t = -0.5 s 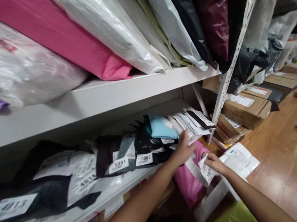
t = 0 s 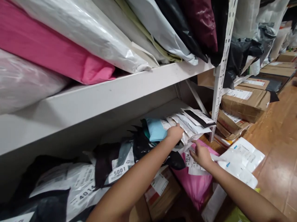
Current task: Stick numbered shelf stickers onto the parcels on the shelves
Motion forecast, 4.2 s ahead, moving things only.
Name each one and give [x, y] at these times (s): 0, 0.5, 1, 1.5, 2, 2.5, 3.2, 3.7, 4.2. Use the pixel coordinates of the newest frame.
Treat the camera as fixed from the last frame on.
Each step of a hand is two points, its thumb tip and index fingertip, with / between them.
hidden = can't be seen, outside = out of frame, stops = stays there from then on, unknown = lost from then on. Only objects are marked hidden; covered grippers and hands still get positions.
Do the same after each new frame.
strip of numbered stickers: [193, 162] [194, 164] [197, 167] [181, 161] [170, 160] [167, 161] [196, 156] [195, 160] [194, 158]
light blue parcel: [157, 129] [165, 130] [164, 135] [159, 133] [155, 128] [160, 127] [159, 127] [161, 129] [161, 129]
left hand: [180, 132]/[181, 133] [153, 139]/[160, 128] [160, 144]/[159, 136] [155, 137]/[162, 136] [164, 135]/[159, 137] [161, 132]/[156, 135] [169, 139]/[171, 132] [187, 132]/[189, 134] [183, 140]/[183, 141]
right hand: [191, 151]/[191, 143] [183, 154]/[187, 145] [188, 163]/[191, 161] [176, 132]/[175, 134] [163, 135]/[164, 140] [161, 136]/[165, 143] [197, 148]/[199, 157] [194, 150]/[200, 153] [193, 148]/[192, 147]

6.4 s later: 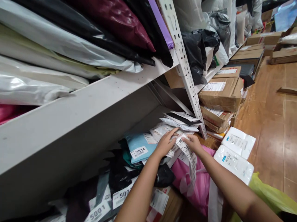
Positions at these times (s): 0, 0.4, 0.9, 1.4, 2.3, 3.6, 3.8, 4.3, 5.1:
strip of numbered stickers: [187, 151] [183, 150] [185, 157] [197, 157] [189, 140] [189, 136] [189, 138] [189, 142] [192, 143]
left hand: [174, 137]/[179, 129] [177, 136]/[176, 138] [176, 136]/[177, 137] [174, 136]/[174, 131] [177, 135]/[183, 127] [178, 138]/[183, 132] [178, 137]/[184, 129] [179, 131]/[181, 135] [181, 132]/[181, 134]
right hand: [180, 138]/[182, 141] [178, 137]/[180, 142] [179, 139]/[183, 145] [196, 150]/[195, 154] [187, 132]/[188, 134] [188, 128]/[190, 132] [187, 130]/[189, 133] [185, 133]/[186, 137] [192, 141]/[199, 146]

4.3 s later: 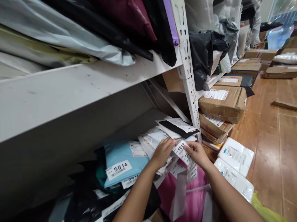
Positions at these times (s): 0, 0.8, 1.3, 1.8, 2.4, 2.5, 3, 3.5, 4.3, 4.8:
strip of numbered stickers: [186, 157] [188, 158] [194, 163] [186, 150] [189, 153] [191, 154] [195, 149] [187, 148] [185, 153] [196, 157]
flat black parcel: [178, 129] [178, 129] [178, 129] [178, 129] [178, 129] [178, 129] [176, 132] [169, 136] [169, 136] [177, 135]
left hand: [174, 142]/[176, 147] [177, 143]/[176, 146] [170, 135]/[171, 134] [174, 136]/[179, 129] [175, 133]/[176, 131] [175, 133]/[175, 131] [168, 136]/[172, 129] [169, 137]/[177, 129] [175, 134]/[176, 135] [173, 133]/[175, 128]
right hand: [182, 146]/[182, 150] [190, 157]/[196, 162] [189, 154]/[190, 154] [177, 137]/[178, 140] [177, 136]/[185, 140] [177, 137]/[186, 141] [194, 142]/[198, 146] [187, 148]/[183, 145] [175, 137]/[182, 139] [192, 147]/[197, 151]

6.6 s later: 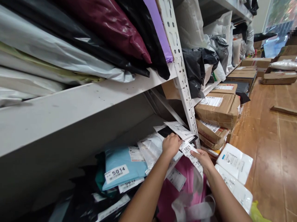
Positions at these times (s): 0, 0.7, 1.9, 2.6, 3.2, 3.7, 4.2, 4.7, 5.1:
strip of numbered stickers: [192, 156] [201, 152] [188, 147] [189, 148] [191, 150] [192, 152] [194, 154] [196, 156] [196, 153]
flat black parcel: [169, 134] [174, 140] [168, 136] [168, 136] [168, 136] [173, 137] [171, 137] [174, 141] [168, 142]
flat white labelled envelope: [180, 130] [180, 133] [179, 130] [179, 131] [179, 130] [178, 129] [176, 130] [179, 135] [175, 134]
left hand: [181, 140]/[179, 142] [177, 144]/[185, 144] [182, 139]/[181, 140] [181, 138]/[180, 140] [181, 139]/[181, 141] [192, 142]/[188, 130] [187, 148]/[185, 141] [175, 139]/[166, 132] [165, 146]/[158, 140]
right hand: [189, 151]/[191, 155] [201, 145]/[199, 146] [186, 141]/[186, 144] [189, 141]/[193, 148] [192, 143]/[200, 153] unknown

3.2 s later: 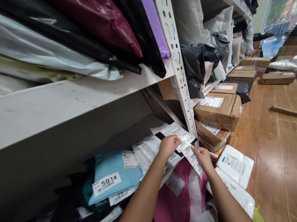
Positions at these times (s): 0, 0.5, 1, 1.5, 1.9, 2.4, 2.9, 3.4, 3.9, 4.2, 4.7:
strip of numbered stickers: [190, 154] [192, 156] [194, 158] [196, 160] [196, 157] [187, 167] [188, 162] [189, 156] [186, 161] [184, 163] [185, 164]
light blue parcel: [116, 174] [116, 174] [116, 174] [116, 174] [116, 174] [116, 174] [116, 174] [116, 174] [116, 174] [102, 184] [103, 183]
bunch of flat white parcels: [148, 152] [148, 152] [148, 152] [148, 154] [152, 156] [149, 156] [156, 161] [155, 160] [148, 158] [153, 164] [147, 163]
flat black parcel: [165, 139] [171, 140] [169, 141] [172, 145] [165, 146] [161, 150] [156, 149] [158, 145] [153, 146] [151, 148] [152, 148]
flat white labelled envelope: [178, 133] [176, 132] [174, 133] [178, 137] [174, 136] [173, 136] [169, 137] [170, 134] [168, 135] stops
left hand: [180, 142]/[179, 144] [191, 145]/[187, 132] [186, 152]/[184, 144] [173, 142]/[163, 135] [162, 150]/[154, 143] [158, 152]/[147, 142] [154, 155]/[141, 153] [148, 184]/[143, 170] [149, 178]/[156, 162] [126, 200]/[134, 176] [142, 180]/[148, 169]

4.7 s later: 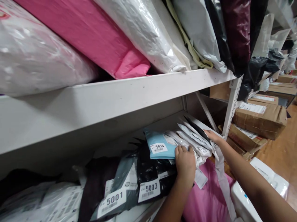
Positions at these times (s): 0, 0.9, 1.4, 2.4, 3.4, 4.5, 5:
strip of numbered stickers: [218, 154] [218, 154] [218, 154] [219, 150] [222, 150] [223, 150] [238, 160]
light blue parcel: [161, 145] [166, 143] [168, 144] [172, 143] stops
bunch of flat white parcels: [189, 142] [194, 140] [193, 139] [195, 138] stops
flat black parcel: [198, 129] [204, 128] [203, 128] [205, 128] [204, 128] [206, 129] [210, 128]
flat white labelled envelope: [202, 125] hidden hidden [207, 125] [206, 124] [209, 126] [213, 126]
left hand: [187, 153]/[189, 147] [198, 156]/[192, 145] [203, 167]/[198, 152] [214, 184]/[214, 185] [234, 181]/[234, 184] [233, 187]/[234, 188] [242, 194]/[241, 183]
right hand: [201, 130]/[198, 134] [204, 127]/[199, 131] [202, 129]/[199, 132] [213, 129]/[211, 134] [215, 136]/[211, 132] [216, 140]/[213, 130] [232, 151]/[232, 145]

